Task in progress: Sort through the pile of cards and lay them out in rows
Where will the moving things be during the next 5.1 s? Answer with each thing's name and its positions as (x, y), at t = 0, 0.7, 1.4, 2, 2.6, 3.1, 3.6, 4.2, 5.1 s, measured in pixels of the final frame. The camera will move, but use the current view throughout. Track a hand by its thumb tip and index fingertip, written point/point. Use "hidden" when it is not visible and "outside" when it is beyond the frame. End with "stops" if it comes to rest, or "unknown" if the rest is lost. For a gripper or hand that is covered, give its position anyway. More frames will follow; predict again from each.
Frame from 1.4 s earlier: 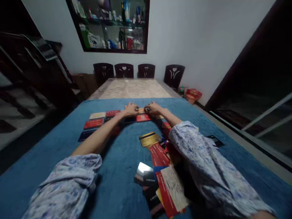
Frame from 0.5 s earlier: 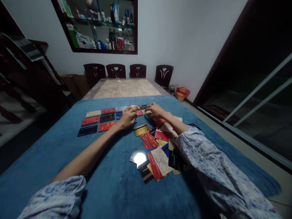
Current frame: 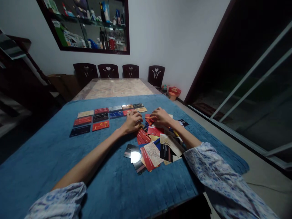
red card with gold emblem: hidden (152, 128) (151, 128) (151, 126) (151, 123) stops
left hand: (141, 123)/(142, 123) (151, 133)/(154, 132) (150, 131)/(150, 128) (147, 130)/(150, 127) (142, 125)/(149, 122) (146, 124)/(149, 123) (144, 123)/(149, 120) (143, 122)/(146, 119) (142, 124)/(146, 119)
right hand: (153, 119)/(149, 117) (157, 129)/(154, 128) (153, 132)/(152, 128) (155, 128)/(152, 127) (158, 125)/(154, 124) (156, 122)/(156, 124) (155, 122)/(153, 122) (155, 123)/(152, 123) (159, 122)/(154, 118)

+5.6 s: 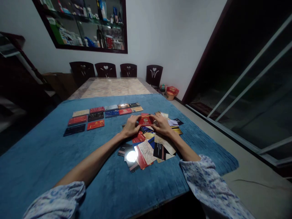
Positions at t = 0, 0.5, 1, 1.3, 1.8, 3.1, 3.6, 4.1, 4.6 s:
red card with gold emblem: (146, 120) (144, 120) (140, 119) (134, 116) (128, 112) (123, 110) (124, 110) stops
left hand: (140, 126)/(142, 118) (139, 126)/(141, 118) (135, 124)/(137, 117) (130, 121)/(131, 115) (124, 117)/(126, 113) (121, 115)/(122, 113) (121, 115)/(122, 114) (123, 112)/(125, 113) (135, 117)/(138, 118)
right hand: (151, 125)/(148, 117) (149, 126)/(147, 117) (146, 123)/(143, 115) (140, 120)/(137, 114) (135, 116)/(132, 111) (131, 114)/(129, 112) (131, 114)/(130, 113) (136, 112)/(134, 110) (148, 114)/(145, 114)

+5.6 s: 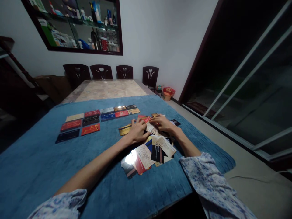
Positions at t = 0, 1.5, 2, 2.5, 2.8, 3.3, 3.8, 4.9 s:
black card with gold lettering: hidden (147, 122) (145, 122) (145, 120) (144, 120) (142, 120) (139, 114) (133, 106)
left hand: (150, 133)/(147, 131) (140, 124)/(146, 119) (139, 126)/(143, 118) (140, 125)/(142, 117) (140, 126)/(141, 117) (138, 126)/(139, 118) (135, 121)/(136, 115) (129, 110)/(129, 109)
right hand: (158, 127)/(148, 124) (154, 122)/(150, 116) (154, 124)/(147, 116) (153, 122)/(147, 115) (151, 124)/(146, 116) (148, 125)/(145, 118) (145, 119)/(141, 113) (138, 109)/(134, 105)

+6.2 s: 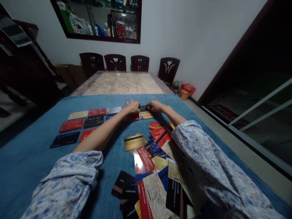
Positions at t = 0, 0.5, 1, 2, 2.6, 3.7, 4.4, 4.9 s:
red card with pale lettering: hidden hidden hidden (159, 137) (158, 137) (157, 131) (158, 128) (158, 128)
left hand: (137, 112)/(139, 110) (140, 111)/(143, 111) (147, 124)/(151, 124) (150, 143)/(156, 142) (153, 143)/(151, 142) (146, 131)/(153, 130) stops
right hand: (152, 109)/(145, 108) (153, 109)/(146, 107) (157, 116)/(152, 115) (166, 134)/(159, 133) (165, 138)/(159, 134) (166, 132)/(162, 132) (167, 130)/(163, 129) (165, 127)/(160, 124)

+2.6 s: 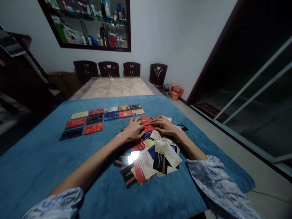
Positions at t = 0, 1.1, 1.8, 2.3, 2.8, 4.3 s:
red card with pale lettering: (149, 128) (147, 124) (148, 121) (148, 120) (146, 122) (145, 122)
left hand: (145, 132)/(143, 132) (138, 123)/(144, 123) (139, 124)/(144, 123) (139, 123)/(144, 121) (141, 122)/(143, 122) (138, 128)/(142, 119)
right hand: (154, 128)/(149, 126) (155, 123)/(152, 123) (155, 121)/(152, 121) (153, 118)/(149, 117) (148, 121)/(146, 120) (150, 127)/(147, 118)

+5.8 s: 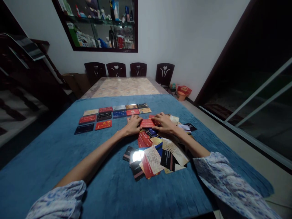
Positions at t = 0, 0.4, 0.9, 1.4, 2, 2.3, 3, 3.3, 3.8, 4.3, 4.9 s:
red card with pale lettering: (147, 123) (141, 124) (132, 126) (120, 127) (106, 127) (99, 126) (89, 119) stops
left hand: (141, 128)/(144, 122) (135, 129)/(138, 124) (126, 131)/(129, 125) (114, 133)/(117, 126) (99, 133)/(103, 125) (93, 131)/(97, 123) (83, 125)/(87, 118) (82, 125)/(87, 120) (82, 126)/(88, 123) (82, 126)/(88, 122) (86, 120)/(90, 118)
right hand: (152, 128)/(150, 120) (146, 129)/(145, 122) (138, 131)/(137, 123) (126, 131)/(124, 123) (112, 131)/(113, 125) (106, 129)/(107, 123) (95, 122)/(96, 118) (94, 123)/(96, 119) (94, 123)/(95, 121) (94, 124)/(95, 121) (95, 121)/(94, 119)

